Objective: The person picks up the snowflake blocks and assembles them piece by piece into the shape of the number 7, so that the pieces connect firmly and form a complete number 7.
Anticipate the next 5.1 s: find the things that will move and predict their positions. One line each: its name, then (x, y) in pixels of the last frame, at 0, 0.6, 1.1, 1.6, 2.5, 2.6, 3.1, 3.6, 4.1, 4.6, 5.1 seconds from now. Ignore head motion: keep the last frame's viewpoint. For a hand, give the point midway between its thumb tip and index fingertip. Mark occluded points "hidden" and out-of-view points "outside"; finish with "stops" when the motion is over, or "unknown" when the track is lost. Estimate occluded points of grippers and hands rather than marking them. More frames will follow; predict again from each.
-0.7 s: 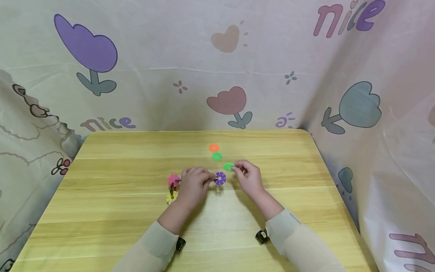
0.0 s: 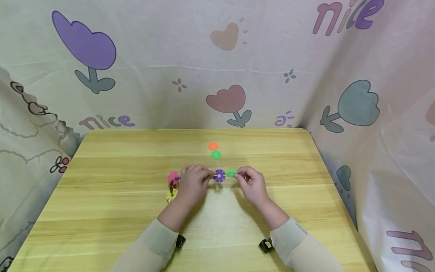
green snowflake block: (230, 173) (230, 176) (228, 176) (225, 175) (220, 180) stops
right hand: (231, 176) (229, 179) (227, 180) (224, 179) (218, 155) (217, 153) (212, 153) (209, 155) (209, 155) (211, 155) (218, 155)

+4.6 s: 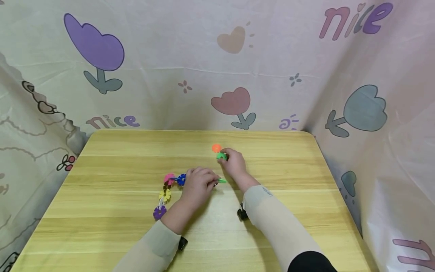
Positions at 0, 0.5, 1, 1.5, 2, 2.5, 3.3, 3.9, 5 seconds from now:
green snowflake block: (222, 157) (225, 159) (224, 164) (229, 167) (231, 172) (230, 174) stops
right hand: (215, 156) (222, 157) (222, 166) (228, 172) (229, 173) (227, 175) (226, 176) (225, 175) (226, 148)

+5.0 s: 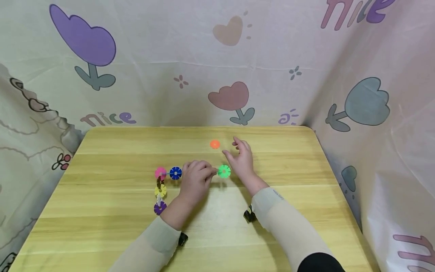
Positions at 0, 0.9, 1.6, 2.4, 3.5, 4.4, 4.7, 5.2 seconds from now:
orange snowflake block: (215, 144) (215, 144) (215, 143) (219, 144) (228, 155) (232, 168) stops
right hand: (224, 145) (213, 138) (210, 143) (213, 143) (226, 155) (231, 171) stops

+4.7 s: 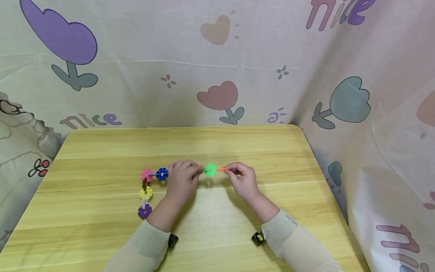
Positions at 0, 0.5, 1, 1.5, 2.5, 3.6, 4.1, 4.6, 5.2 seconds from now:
multicolored snowflake block assembly: (162, 174) (162, 174) (163, 173) (163, 172) (188, 171) (187, 168) (197, 166) (201, 167) (207, 171)
green snowflake block: (205, 171) (205, 172) (206, 173) (206, 173) (215, 176) hidden hidden hidden (218, 218)
green snowflake block: (211, 170) (211, 171) (212, 172) (212, 173) (223, 178) (230, 195) (227, 208) (224, 222) (219, 226)
orange snowflake block: (222, 169) (223, 169) (222, 172) (221, 173) (230, 180) hidden hidden (234, 232) (222, 238)
right hand: (221, 172) (221, 172) (219, 174) (217, 177) (224, 181) (216, 193) (212, 192) (211, 197) (208, 190)

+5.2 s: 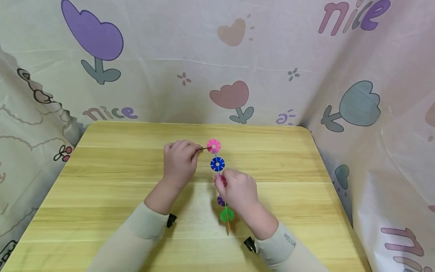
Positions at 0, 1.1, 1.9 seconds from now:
multicolored snowflake block assembly: (217, 164) (229, 171) (229, 173)
green snowflake block: (226, 208) (230, 217) (230, 219)
green snowflake block: (227, 215) (230, 227) (229, 227)
orange snowflake block: (229, 226) (230, 239) (230, 239)
left hand: (196, 149) (204, 156) (204, 160)
right hand: (217, 182) (230, 185) (230, 186)

